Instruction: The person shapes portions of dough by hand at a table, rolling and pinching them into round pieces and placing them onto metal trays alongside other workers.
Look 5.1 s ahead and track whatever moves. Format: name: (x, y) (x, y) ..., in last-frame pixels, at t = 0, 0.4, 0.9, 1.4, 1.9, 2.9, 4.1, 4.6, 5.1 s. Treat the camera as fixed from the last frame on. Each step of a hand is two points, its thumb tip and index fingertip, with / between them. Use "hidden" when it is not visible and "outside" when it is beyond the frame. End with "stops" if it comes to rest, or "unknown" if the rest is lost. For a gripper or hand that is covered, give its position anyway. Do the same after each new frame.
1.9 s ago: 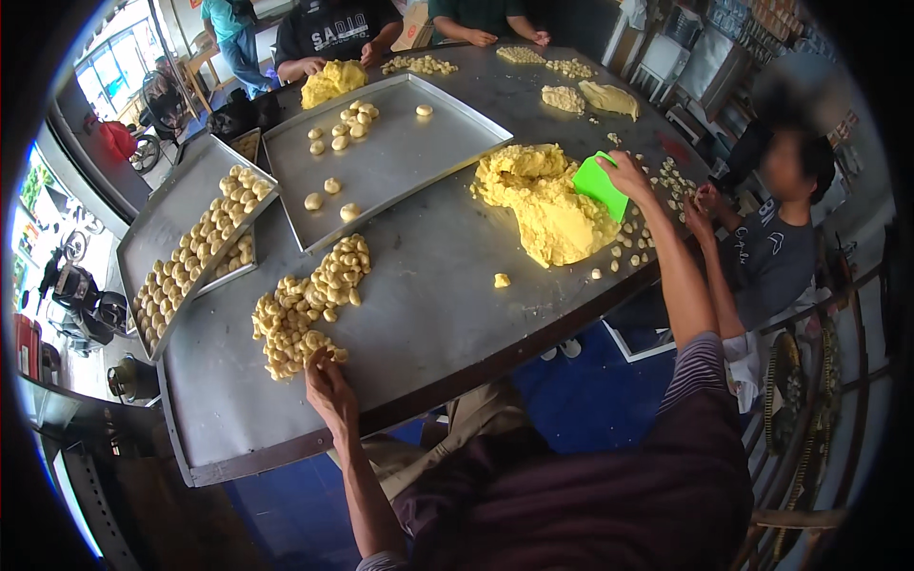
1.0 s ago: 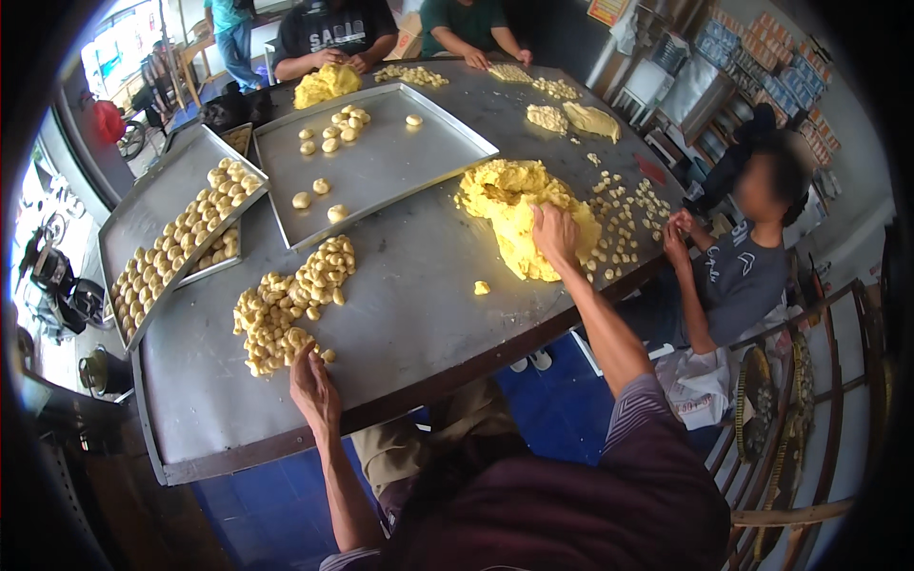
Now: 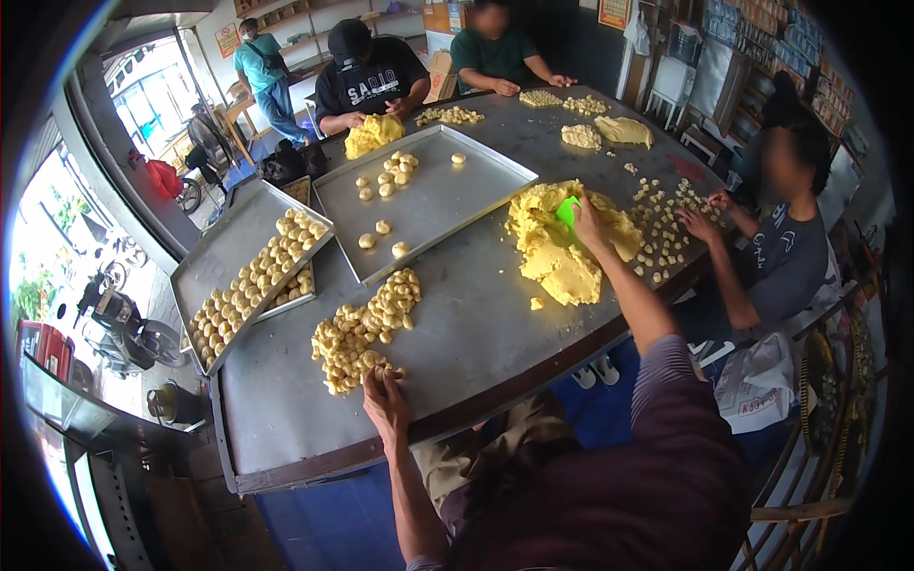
large chunk of yellow filling: (563, 274) (547, 278) (517, 283) stops
small round dough piece: hidden hidden hidden hidden hidden (449, 361) (430, 369) (475, 349) (459, 366)
left hand: (386, 371)/(381, 366) (387, 376)/(383, 368) (431, 363)/(429, 352) (455, 319)/(434, 307) (460, 333)/(446, 307) (448, 370)/(438, 359) (430, 362)/(427, 357) (468, 341)/(468, 337) (475, 366)/(464, 360)
right hand: (571, 203)/(578, 196) (570, 263)/(573, 257) (506, 297)/(547, 275) (530, 316)/(539, 295) (548, 313)/(548, 295) (551, 328)/(548, 307) (581, 297)/(567, 291) (534, 339)/(531, 317) (473, 367)/(467, 356)

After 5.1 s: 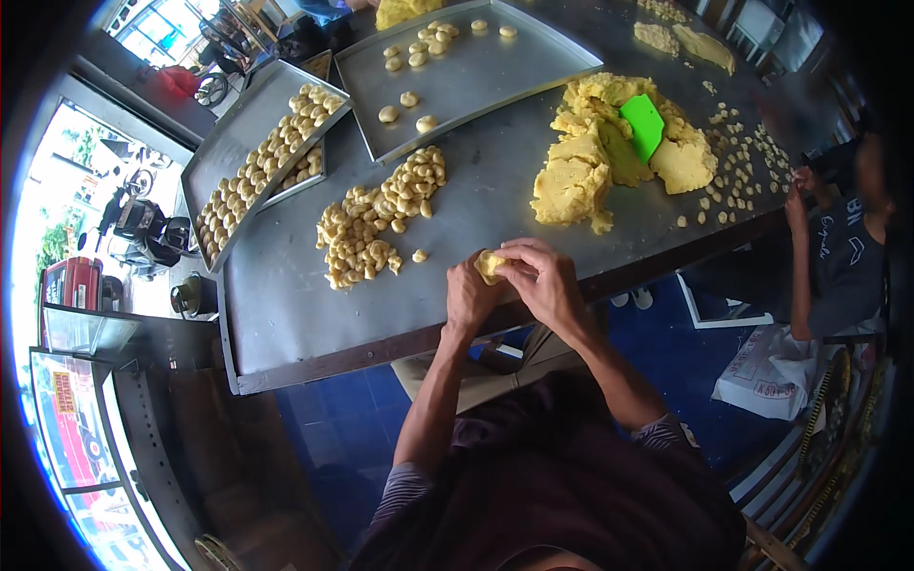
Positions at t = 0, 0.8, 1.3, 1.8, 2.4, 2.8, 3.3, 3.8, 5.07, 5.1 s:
small round dough piece: (488, 266) (491, 268) (506, 259) (476, 264) (466, 264) (467, 268) (375, 101) hidden hidden hidden
left hand: (506, 269)/(495, 259) (512, 274)/(499, 256) (513, 273)/(503, 260) (472, 249)/(483, 263) (461, 254)/(459, 250) (460, 211)/(449, 209) (411, 216)/(410, 186) (467, 267)/(461, 258) (461, 238)/(446, 228) (460, 245)/(445, 232)
right hand: (502, 273)/(497, 258) (505, 260)/(503, 242) (512, 258)/(512, 237) (576, 227)/(579, 212) (588, 238)/(596, 205) (590, 235)/(591, 208) (578, 236)/(599, 210) (616, 227)/(617, 203) (616, 262)/(606, 242) (621, 259)/(610, 239)

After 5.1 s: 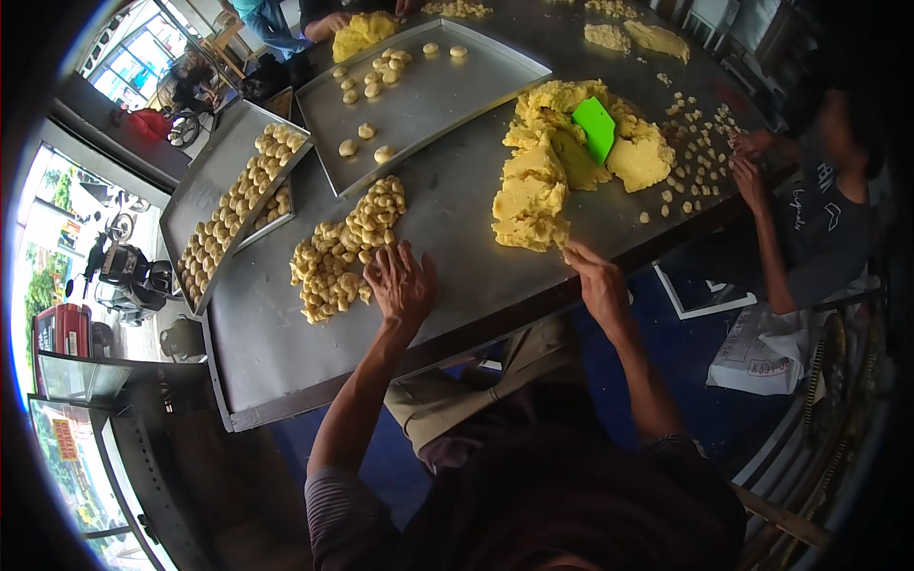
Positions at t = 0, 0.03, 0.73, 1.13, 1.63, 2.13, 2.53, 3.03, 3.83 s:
small round dough piece: hidden hidden (434, 290) (463, 275) (450, 290) (441, 280) (433, 272) (430, 286) (433, 294)
left hand: (427, 262)/(412, 254) (427, 269)/(411, 258) (423, 280)/(423, 275) (466, 269)/(469, 268) (477, 293)/(463, 279) (464, 273)/(463, 282) (423, 263)/(444, 264) (426, 279)/(421, 274) (434, 299)/(431, 280)
right hand: (582, 266)/(569, 248) (586, 263)/(573, 245) (573, 248)/(567, 223) (482, 282)/(470, 258) (464, 298)/(450, 275) (528, 221)/(528, 184) (559, 236)/(557, 211) (565, 234)/(570, 197) (563, 247)/(569, 214)

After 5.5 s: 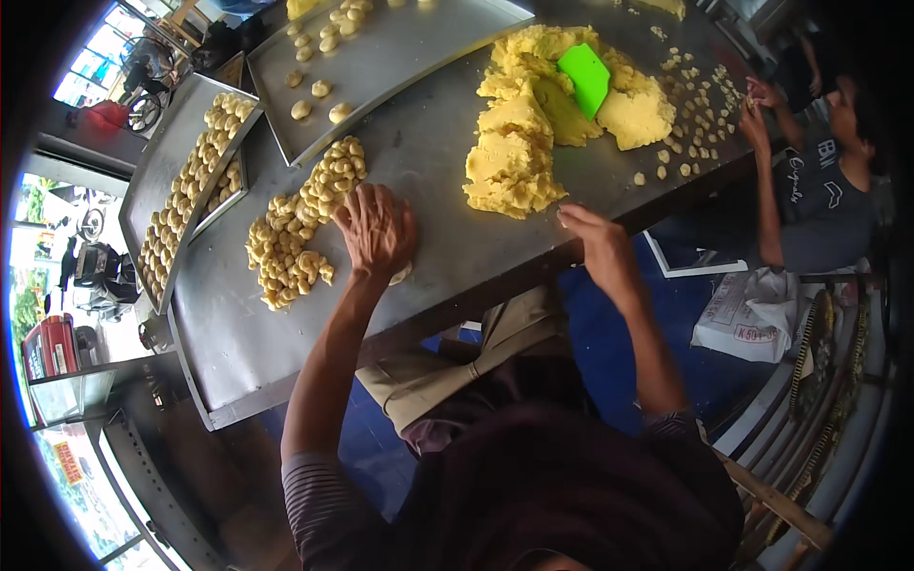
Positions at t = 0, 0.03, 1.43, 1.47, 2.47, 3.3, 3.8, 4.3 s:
small round dough piece: (401, 271) (404, 271) (443, 248) (442, 247) (441, 253) (408, 262) (411, 260) (286, 82)
left hand: (408, 210)/(389, 198) (406, 212)/(387, 198) (457, 255)/(443, 239) (457, 255)/(444, 238) (434, 235)/(451, 256) (397, 248)/(396, 244) (404, 228)/(394, 215) (319, 233)/(300, 217)
right hand: (589, 233)/(569, 211) (590, 230)/(571, 211) (449, 265)/(438, 252) (448, 267)/(436, 254) (534, 198)/(541, 157) (546, 208)/(547, 186) (546, 207)/(547, 186) (541, 211)/(551, 173)

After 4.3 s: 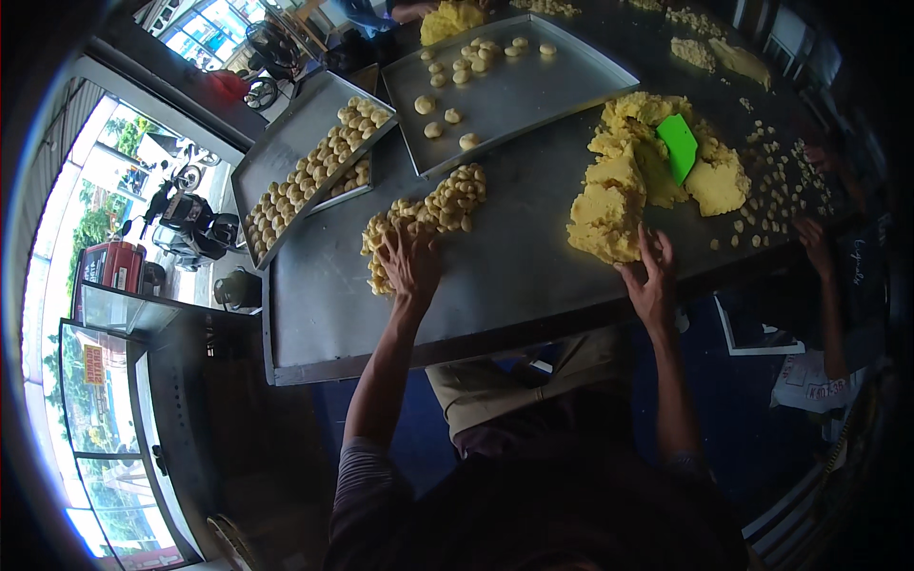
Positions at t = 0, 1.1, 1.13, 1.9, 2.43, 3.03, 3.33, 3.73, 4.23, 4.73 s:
small round dough piece: (424, 104) (408, 113) stops
small round dough piece: hidden hidden hidden (502, 281) (556, 271) (535, 281) (539, 295) (535, 287) (520, 288) (492, 283)
left hand: (431, 241)/(417, 224) (521, 243)/(509, 223) (522, 243)/(509, 222) (495, 284)/(489, 270) (545, 271)/(550, 268) (553, 291)/(541, 282) (562, 301)/(550, 286) (539, 268)/(544, 287) (519, 280)/(519, 270) (483, 245)/(476, 243)
right hand: (626, 261)/(640, 229) (648, 259)/(648, 237) (648, 259)/(646, 239) (664, 286)/(648, 270) (568, 292)/(564, 262) (546, 295)/(541, 280) (545, 289)/(548, 267) (620, 248)/(625, 228) (637, 251)/(635, 238) (639, 266)/(631, 239)

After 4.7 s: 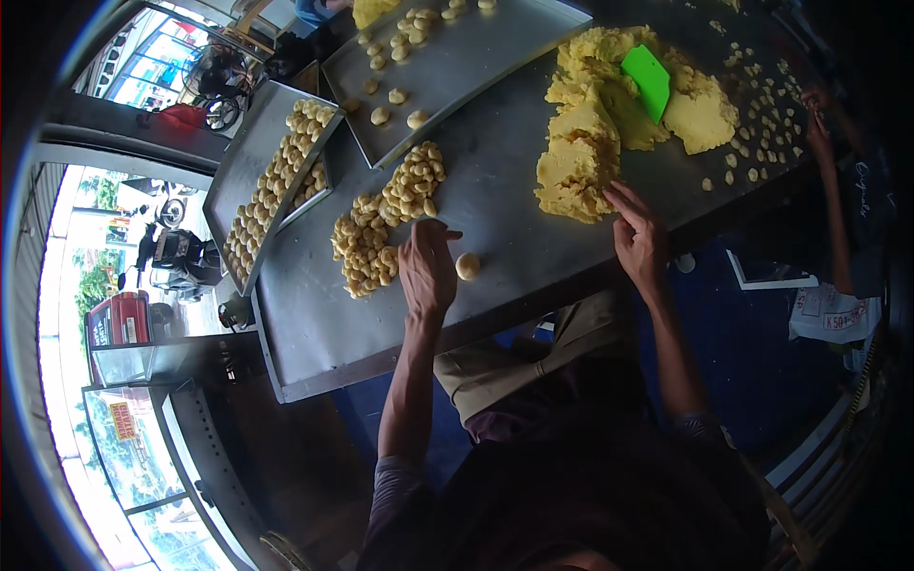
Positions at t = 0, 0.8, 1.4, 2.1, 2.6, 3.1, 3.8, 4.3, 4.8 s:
small round dough piece: (467, 266) (328, 125) (334, 138) stops
small round dough piece: hidden hidden hidden (471, 270) (466, 264) (461, 259) (515, 230) (494, 248) (516, 245)
left hand: (449, 228)/(443, 226) (395, 258)/(401, 225) (479, 249)/(466, 246) (489, 231)/(471, 206) (468, 228)/(443, 216) (467, 262)/(453, 255) (506, 227)/(509, 219) (509, 250)/(496, 245) (530, 264)/(519, 251)
right hand: (624, 219)/(611, 191) (600, 211)/(610, 184) (631, 214)/(632, 185) (635, 208)/(629, 194) (632, 241)/(625, 209) (637, 216)/(630, 202) (523, 243)/(512, 216) (503, 258)/(495, 245) (508, 263)/(490, 226)

